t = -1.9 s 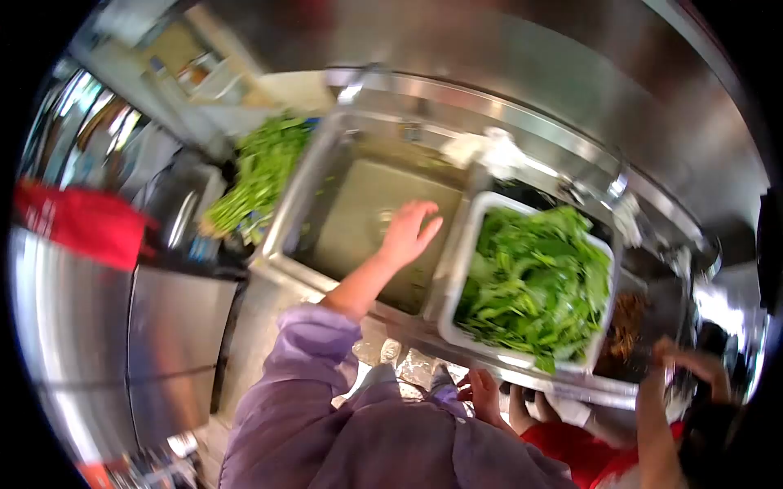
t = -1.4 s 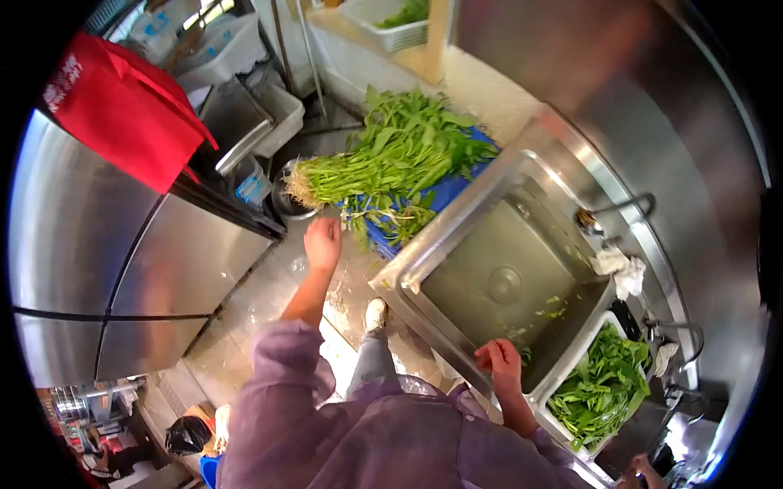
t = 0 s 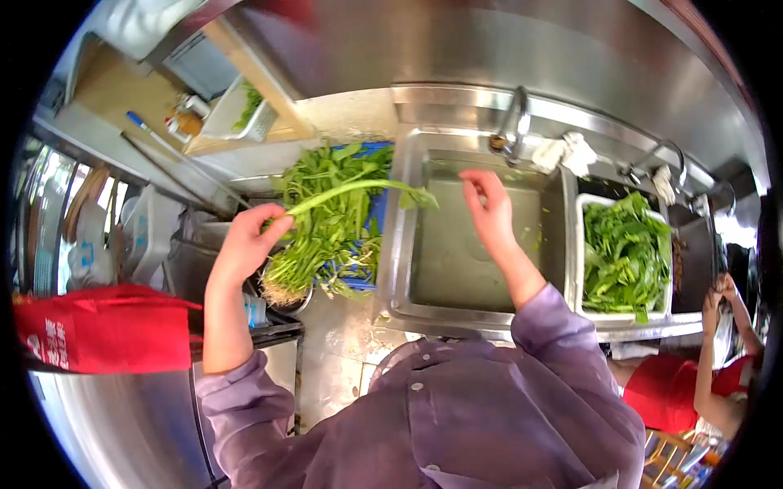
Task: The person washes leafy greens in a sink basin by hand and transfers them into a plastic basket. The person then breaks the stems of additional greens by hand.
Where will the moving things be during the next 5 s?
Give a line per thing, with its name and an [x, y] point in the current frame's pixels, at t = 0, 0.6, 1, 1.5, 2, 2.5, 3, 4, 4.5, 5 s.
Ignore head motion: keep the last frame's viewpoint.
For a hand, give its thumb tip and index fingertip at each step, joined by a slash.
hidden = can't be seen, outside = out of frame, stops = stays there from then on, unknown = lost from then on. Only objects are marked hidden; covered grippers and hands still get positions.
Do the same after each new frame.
single water spinach stalk: [346, 187] [447, 204] [449, 220] [447, 231] [447, 236] [455, 238] [408, 259] hidden hidden hidden
left hand: [288, 222]/[285, 224] [399, 208]/[392, 211] [402, 233]/[394, 232] [409, 238]/[403, 234] [430, 240]/[423, 236] [447, 243]/[439, 243] [412, 262]/[403, 262] [361, 260]/[360, 256] [372, 250]/[361, 248] [285, 267]/[280, 262]
right hand: [465, 185]/[465, 178] [489, 231]/[487, 228] [490, 230]/[488, 230] [482, 230]/[478, 237] [479, 237]/[473, 243] [483, 232]/[484, 225] [509, 212]/[511, 204] [469, 268]/[469, 263] [471, 271]/[470, 266] [463, 274]/[462, 271]

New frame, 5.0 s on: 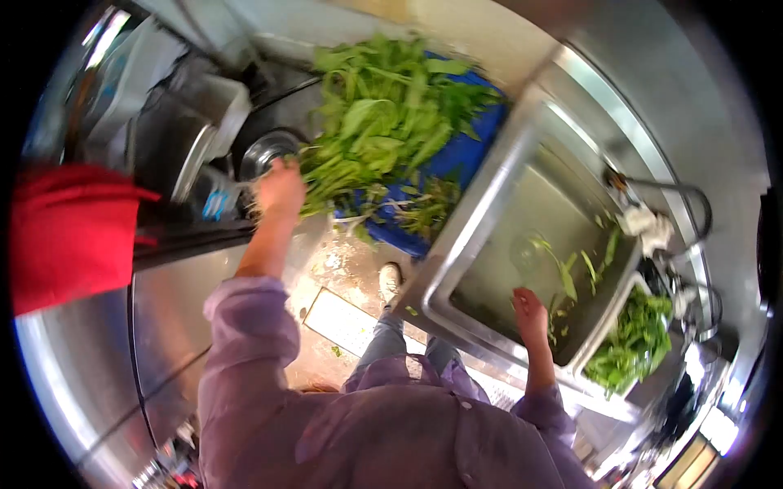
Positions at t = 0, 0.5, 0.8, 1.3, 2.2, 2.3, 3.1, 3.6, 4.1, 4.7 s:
forked pair of leafy water spinach stalks: hidden [364, 148] [377, 149] [542, 227] [499, 238] [528, 257] [534, 254] [526, 258] [548, 259] [565, 255]
left hand: [296, 182]/[291, 172] [340, 160]/[328, 152] [314, 126]/[274, 115] [494, 295]/[414, 302] [526, 262]/[495, 255] [520, 258]/[489, 254] [532, 260]/[504, 256] [545, 269]/[520, 265] [551, 272]/[526, 259] [565, 272]/[538, 265]
right hand: [518, 298]/[517, 292] [526, 308]/[526, 301] [536, 303]/[536, 296] [584, 279]/[586, 271] [576, 251]/[569, 250] [593, 256]/[593, 255] [574, 251]/[569, 255] [570, 263]/[552, 267] [564, 287]/[562, 282] [599, 275]/[600, 267]

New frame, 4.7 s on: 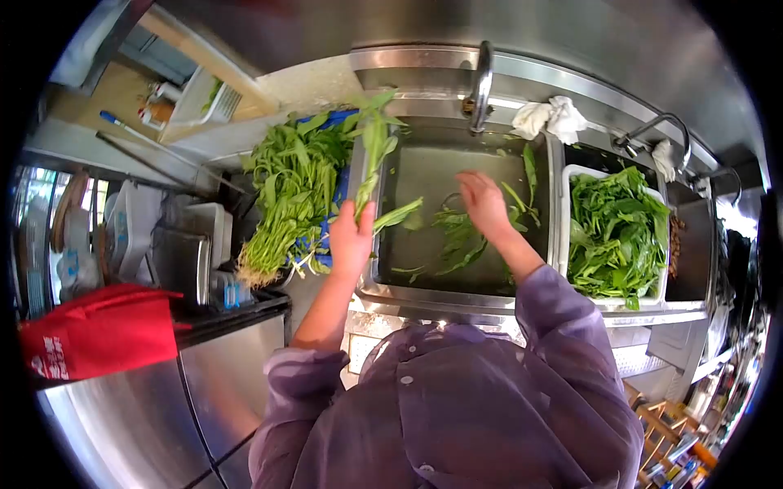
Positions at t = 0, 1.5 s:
forked pair of leafy water spinach stalks: [368, 193] [346, 203]
left hand: [371, 204]/[357, 213] [302, 263]/[292, 253]
right hand: [462, 189]/[460, 181] [399, 175]/[391, 162]

